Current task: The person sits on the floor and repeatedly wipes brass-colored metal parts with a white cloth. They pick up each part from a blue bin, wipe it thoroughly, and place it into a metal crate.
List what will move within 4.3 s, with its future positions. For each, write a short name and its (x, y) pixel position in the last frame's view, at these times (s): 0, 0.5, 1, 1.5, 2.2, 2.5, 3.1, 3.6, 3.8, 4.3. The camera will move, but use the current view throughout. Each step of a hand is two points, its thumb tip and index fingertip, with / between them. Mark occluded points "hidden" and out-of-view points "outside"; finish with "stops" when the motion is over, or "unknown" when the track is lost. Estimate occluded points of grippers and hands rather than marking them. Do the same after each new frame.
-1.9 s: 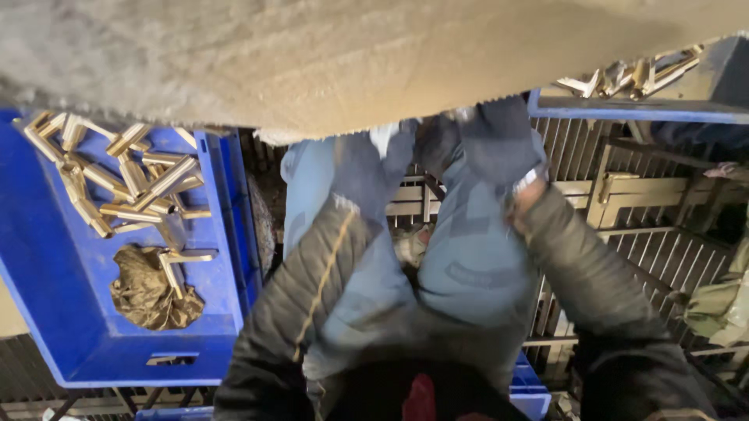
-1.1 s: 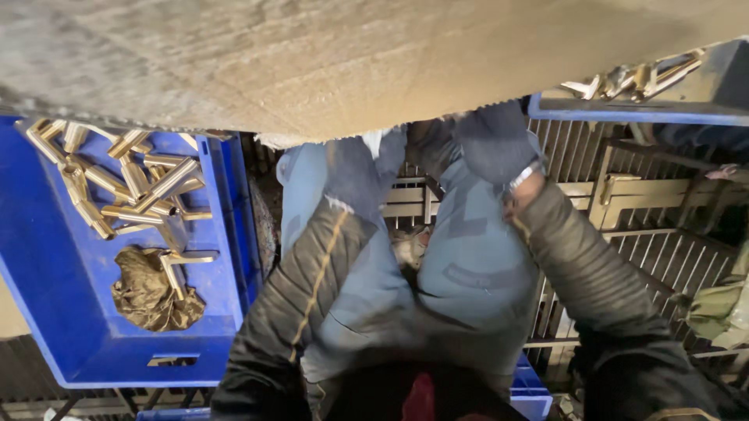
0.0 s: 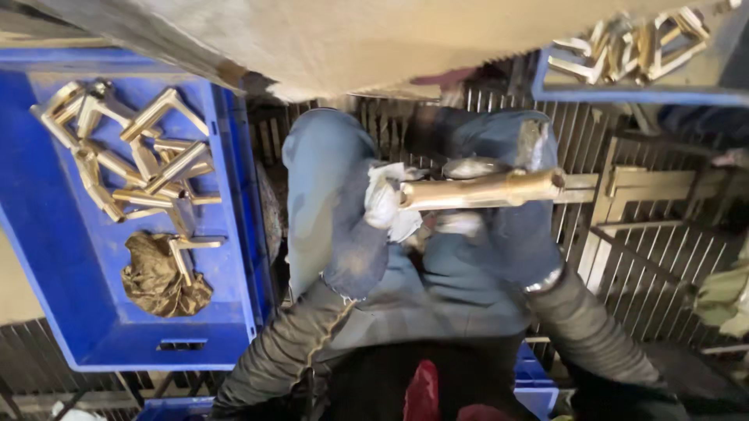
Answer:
angled brass faucet part: (480, 191) (425, 113) hidden hidden (422, 252) (273, 198) (187, 212) stops
white cloth: (393, 201) (401, 136) (387, 134) (368, 183) (328, 283) (227, 275) (329, 220) (346, 188) (354, 185) (351, 180)
left hand: (385, 189)/(397, 174) (395, 118)/(400, 116) (388, 125)/(380, 113) (405, 118)/(407, 90) (346, 293)/(339, 261) (219, 262)/(233, 253) (350, 227)/(337, 207) (358, 179)/(346, 166) (361, 175)/(348, 163) (360, 172)/(347, 162)
right hand: (461, 210)/(480, 169) (432, 122)/(438, 97) (420, 108)/(423, 79) (428, 117)/(424, 82) (375, 312)/(373, 246) (347, 303)/(368, 231) (558, 209)/(576, 187) (602, 54)/(609, 33) (540, 81)/(537, 52) (572, 60)/(580, 53)

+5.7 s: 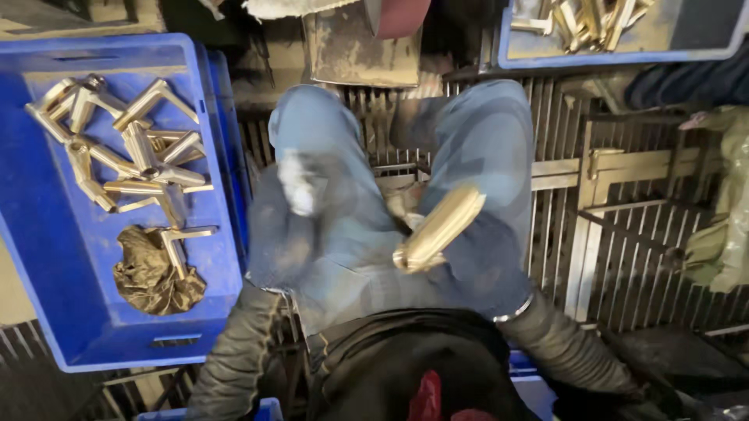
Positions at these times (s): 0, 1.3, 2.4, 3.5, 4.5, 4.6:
angled brass faucet part: (440, 228) (400, 75) (409, 80) (428, 199) (413, 68) (416, 70)
white cloth: (300, 182) (381, 95) hidden (406, 159) hidden hidden
left hand: (333, 193)/(329, 169) (389, 96)/(375, 79) (415, 72)/(397, 54) (408, 152)/(421, 128) (415, 88)/(410, 83) (413, 92)/(407, 88)
right hand: (419, 262)/(419, 231) (409, 82)/(409, 60) (415, 67)/(416, 38) (448, 199)/(456, 188) (413, 51)/(422, 21) (408, 41)/(418, 9)

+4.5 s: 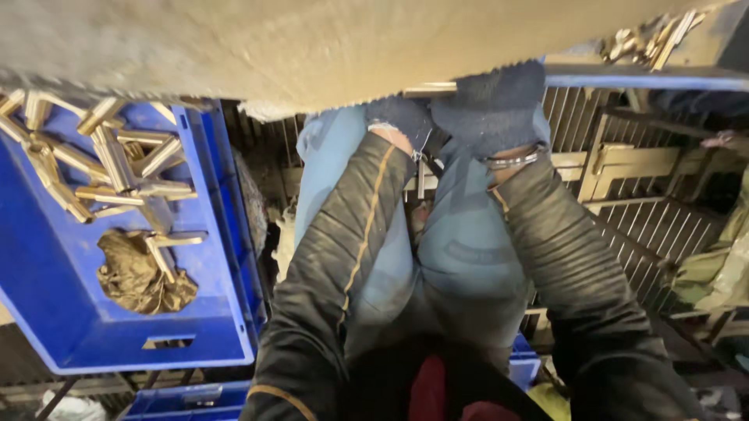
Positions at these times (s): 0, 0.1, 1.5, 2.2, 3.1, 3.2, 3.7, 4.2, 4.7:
angled brass faucet part: (431, 89) (433, 89) (464, 322) (484, 269) (510, 251) (495, 255) (489, 105) hidden hidden
white cloth: hidden hidden (376, 270) (397, 238) (342, 210) (383, 233) (414, 142) (417, 131) (407, 115)
left hand: (429, 102)/(423, 94) (427, 104)/(420, 98) (398, 290)/(399, 251) (397, 246)/(393, 212) (327, 221)/(324, 181) (349, 226)/(357, 191) (418, 160)/(416, 134) (432, 125)/(433, 103) (420, 116)/(412, 93)
right hand: (435, 82)/(449, 50) (430, 70)/(445, 35) (488, 356)/(483, 293) (471, 287)/(506, 240) (494, 275)/(533, 230) (482, 271)/(500, 216) (488, 127)/(517, 91) (480, 93)/(488, 64) (461, 103)/(473, 88)

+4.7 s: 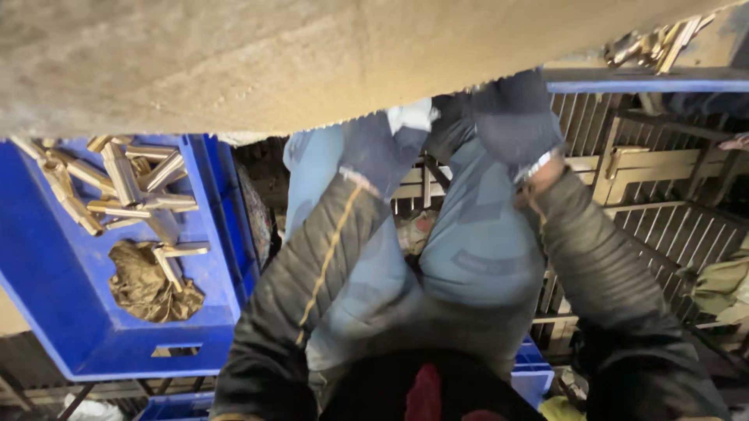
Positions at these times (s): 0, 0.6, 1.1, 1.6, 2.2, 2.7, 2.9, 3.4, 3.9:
white cloth: (410, 116) (404, 132) (402, 114) (399, 128) (388, 111) (386, 127) (389, 115) (387, 138) (394, 210)
left hand: (422, 117)/(415, 94) (409, 122)/(411, 105) (408, 118)/(408, 99) (407, 113)/(404, 94) (397, 113)/(392, 93) (394, 118)/(388, 99) (394, 116)/(386, 96) (392, 126)/(384, 109) (365, 203)/(372, 178)
right hand: (464, 104)/(477, 88) (473, 97)/(476, 74) (459, 99)/(463, 78) (465, 87)/(472, 71) (452, 100)/(454, 77) (459, 96)/(454, 66) (451, 101)/(449, 83) (452, 112)/(445, 85) (439, 211)/(430, 184)

